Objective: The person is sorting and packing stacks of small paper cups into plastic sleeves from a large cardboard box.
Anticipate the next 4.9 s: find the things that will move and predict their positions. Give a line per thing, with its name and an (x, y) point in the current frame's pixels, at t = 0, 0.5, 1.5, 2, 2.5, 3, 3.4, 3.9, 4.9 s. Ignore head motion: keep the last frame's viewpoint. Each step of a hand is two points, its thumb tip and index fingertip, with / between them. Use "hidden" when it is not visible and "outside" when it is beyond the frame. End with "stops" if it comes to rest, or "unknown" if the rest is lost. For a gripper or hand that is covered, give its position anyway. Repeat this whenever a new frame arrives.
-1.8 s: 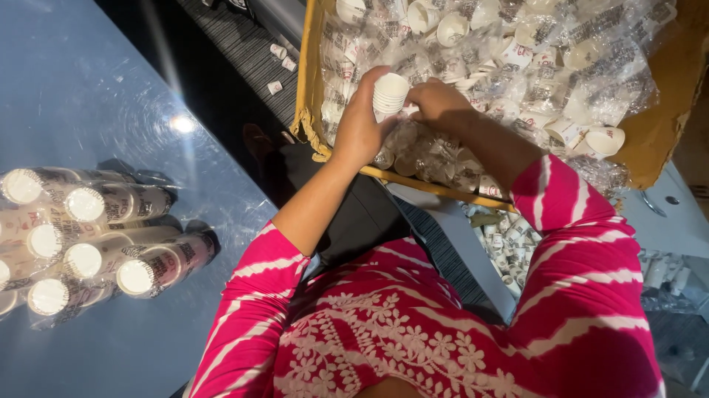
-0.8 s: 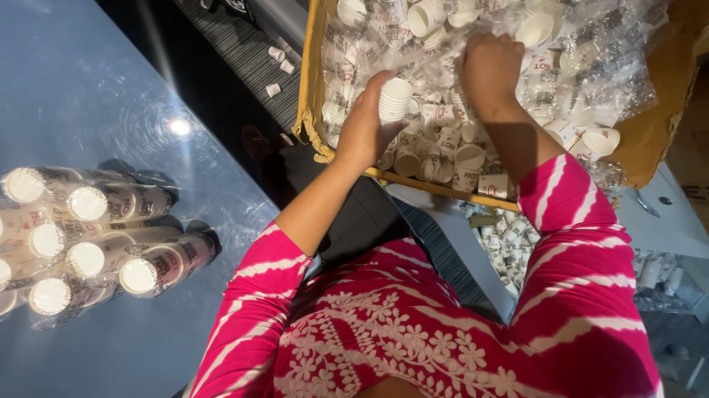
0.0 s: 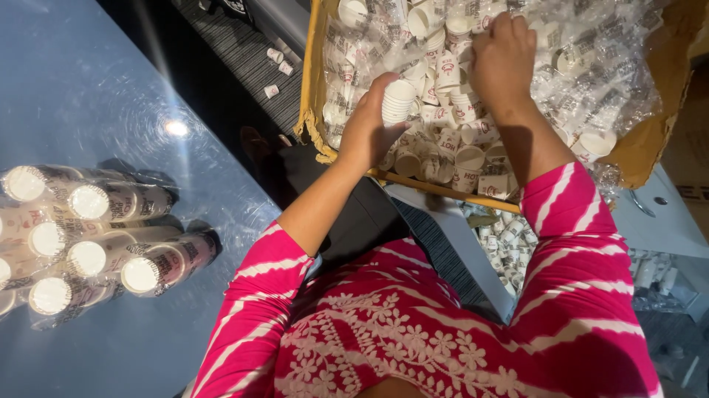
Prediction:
tall stack of white paper cups: (397, 104) (400, 107) (401, 102) (402, 101) (402, 109) (404, 105) (419, 118) (413, 111) (412, 97)
heap of crumpled plastic sleeves: (571, 72) (573, 76) (573, 76) (573, 76) (573, 76) (523, 92) (482, 105) (471, 112) (471, 112)
small printed paper cup: hidden (435, 78) (410, 83) hidden hidden hidden hidden hidden hidden
small printed paper cup: hidden hidden hidden (429, 110) (414, 80) hidden hidden hidden hidden
left hand: (408, 126)/(395, 74) (402, 133)/(399, 66) (408, 137)/(401, 65) (407, 136)/(398, 66) (402, 139)/(399, 64) (409, 143)/(404, 75) (418, 155)/(422, 84) (421, 150)/(412, 68) (416, 133)/(403, 62)
right hand: (478, 57)/(485, 53) (450, 58)/(447, 49) (424, 88)/(418, 77) (430, 123)/(429, 118) (435, 73)/(431, 68) unknown

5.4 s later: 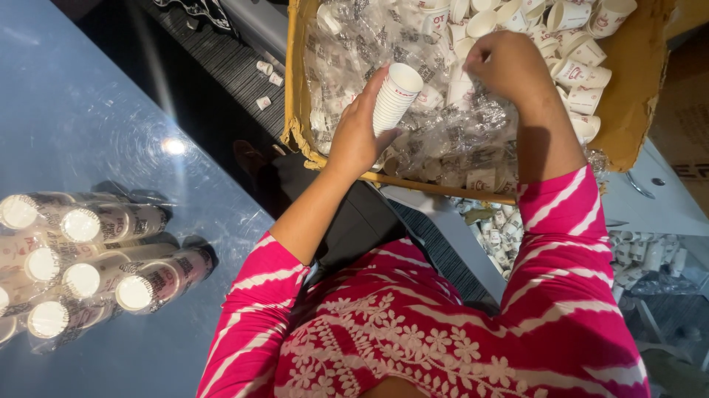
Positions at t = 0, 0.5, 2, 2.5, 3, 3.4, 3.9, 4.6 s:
tall stack of white paper cups: (394, 99) (388, 105) (401, 102) (396, 110) (396, 111) (395, 120) (398, 112) (391, 111)
small printed paper cup: (461, 84) (394, 86) hidden hidden hidden hidden hidden hidden
small printed paper cup: hidden hidden (433, 54) (412, 86) (410, 90) (401, 99) (408, 86) hidden
right hand: (469, 66)/(471, 66) (415, 85)/(411, 80) (456, 40)/(454, 33) (422, 79)/(417, 71) (410, 101)/(406, 87) (402, 123)/(396, 115) (416, 97)/(414, 105) (472, 54)/(462, 52)

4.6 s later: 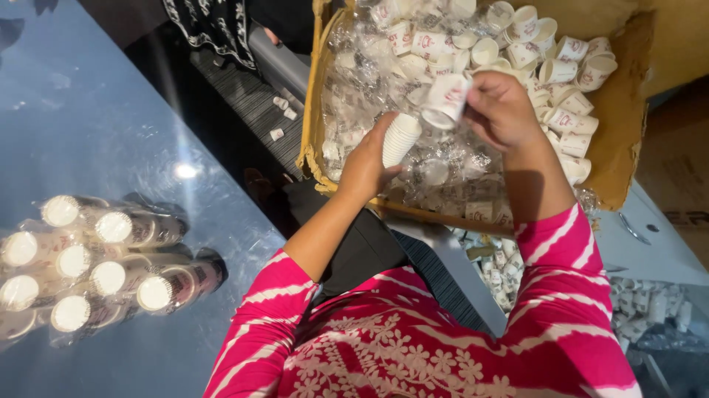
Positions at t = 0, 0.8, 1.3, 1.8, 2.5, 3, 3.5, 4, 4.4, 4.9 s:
tall stack of white paper cups: (399, 140) (334, 149) (414, 123) (395, 127) (402, 139) (407, 140) (405, 138) (406, 139) (410, 140) (417, 139)
crumpled printed paper cup: (445, 99) (301, 195) outside hidden hidden hidden hidden hidden hidden hidden
small printed paper cup: hidden hidden hidden hidden hidden hidden hidden (485, 84) (453, 94) hidden
left hand: (402, 170)/(393, 112) (414, 162)/(401, 107) (422, 155)/(410, 90) (405, 161)/(387, 101) (408, 172)/(394, 108) (409, 174)/(402, 107) (411, 168)/(399, 109) (410, 172)/(402, 111) (412, 174)/(409, 108) (411, 179)/(415, 116)
right hand: (472, 92)/(463, 91) (309, 184)/(294, 181) outside outside/(555, 2) (501, 90)/(502, 84) (507, 57)/(516, 52) (447, 72)/(438, 72) (495, 79)/(498, 78) (466, 82)/(461, 81) (470, 84)/(471, 85)

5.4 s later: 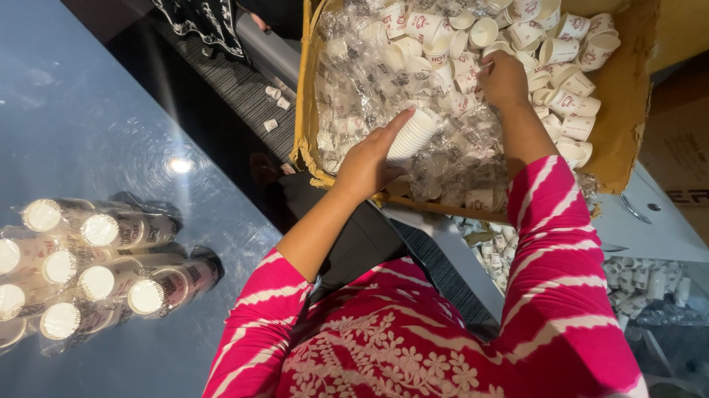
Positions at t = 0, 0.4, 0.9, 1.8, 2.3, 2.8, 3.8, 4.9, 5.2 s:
tall stack of white paper cups: (411, 136) (403, 127) (398, 127) (397, 130) (383, 140) (432, 63) (271, 224) (186, 280) (182, 294)
clear plastic sleeve: hidden hidden hidden hidden hidden (356, 139) (246, 348) (253, 377) (236, 372)
small printed paper cup: (474, 77) (414, 102) hidden hidden hidden hidden hidden hidden hidden
left hand: (404, 176)/(409, 109) (410, 171)/(399, 100) (407, 167)/(388, 95) (413, 171)/(376, 92) (385, 134)/(356, 89) (346, 122)/(336, 106) (233, 308)/(169, 281) (220, 337)/(159, 317) (206, 336)/(148, 315)
right hand: (484, 68)/(491, 54) (424, 96)/(416, 88) (467, 72)/(469, 65) (397, 118)/(399, 84) (383, 175)/(383, 73) (412, 89)/(476, 10) (320, 268)/(278, 146) (211, 324)/(209, 206) (212, 292)/(189, 208)

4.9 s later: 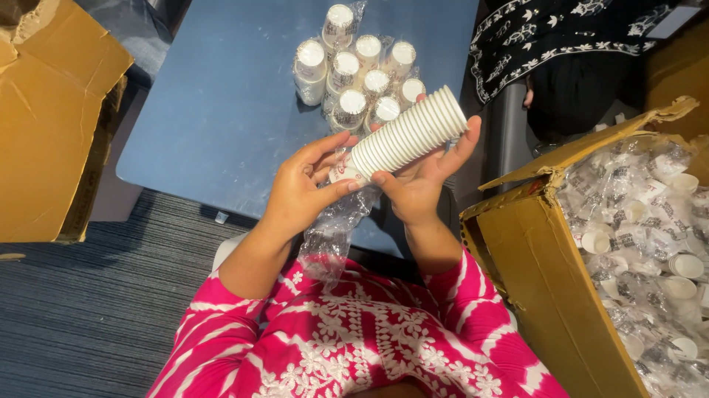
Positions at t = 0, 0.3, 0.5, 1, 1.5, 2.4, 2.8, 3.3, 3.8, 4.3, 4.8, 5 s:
tall stack of white paper cups: (399, 138) (369, 142) (349, 155) (347, 158) (349, 161) (349, 163) (352, 149) (335, 173) (340, 197) (289, 208) (289, 186) (259, 117)
clear plastic sleeve: (332, 230) (327, 215) (322, 214) (340, 201) (340, 181) (352, 178) (353, 157) (335, 173) (340, 197) (289, 208) (291, 189) (259, 117)
left hand: (354, 187)/(346, 135) (349, 176)/(341, 127) (354, 173)/(343, 118) (346, 152)/(342, 119) (346, 151)/(345, 127) (346, 170)/(327, 124) (338, 142)/(330, 140) (317, 143)/(309, 137) (354, 190)/(347, 167) (304, 146)/(303, 162) (292, 182)/(282, 141) (286, 159)/(261, 117)
right hand: (374, 174)/(477, 125) (383, 162)/(434, 112) (355, 189)/(391, 121) (382, 161)/(404, 116) (376, 161)/(380, 154) (375, 155)/(385, 152) (373, 150)/(382, 148) (343, 191)/(375, 141) (390, 165)/(395, 152) (294, 165)/(302, 132) (292, 137)/(283, 136) (307, 149)/(298, 146)

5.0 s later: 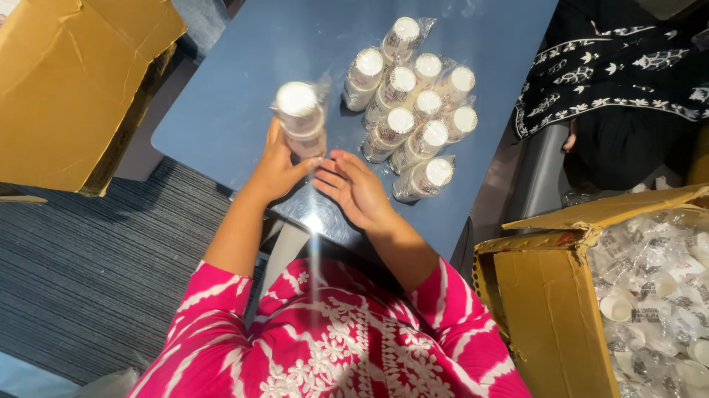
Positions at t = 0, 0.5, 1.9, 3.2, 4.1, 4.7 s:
tall stack of white paper cups: (302, 119) (345, 100) (338, 72) stops
clear plastic sleeve: (302, 119) (345, 100) (338, 72) stops
short stack of white paper cups: hidden hidden hidden (662, 315) (581, 284) (586, 289)
left hand: (319, 164)/(302, 118) (345, 133)/(336, 91) (447, 266)/(457, 273) (578, 295)/(603, 272) (576, 302)/(601, 270) (579, 307)/(609, 281)
right hand: (343, 157)/(333, 153) (451, 225)/(430, 213) (686, 338)/(679, 340) (652, 327)/(684, 324) (613, 302)/(633, 298) (664, 360)/(664, 355)

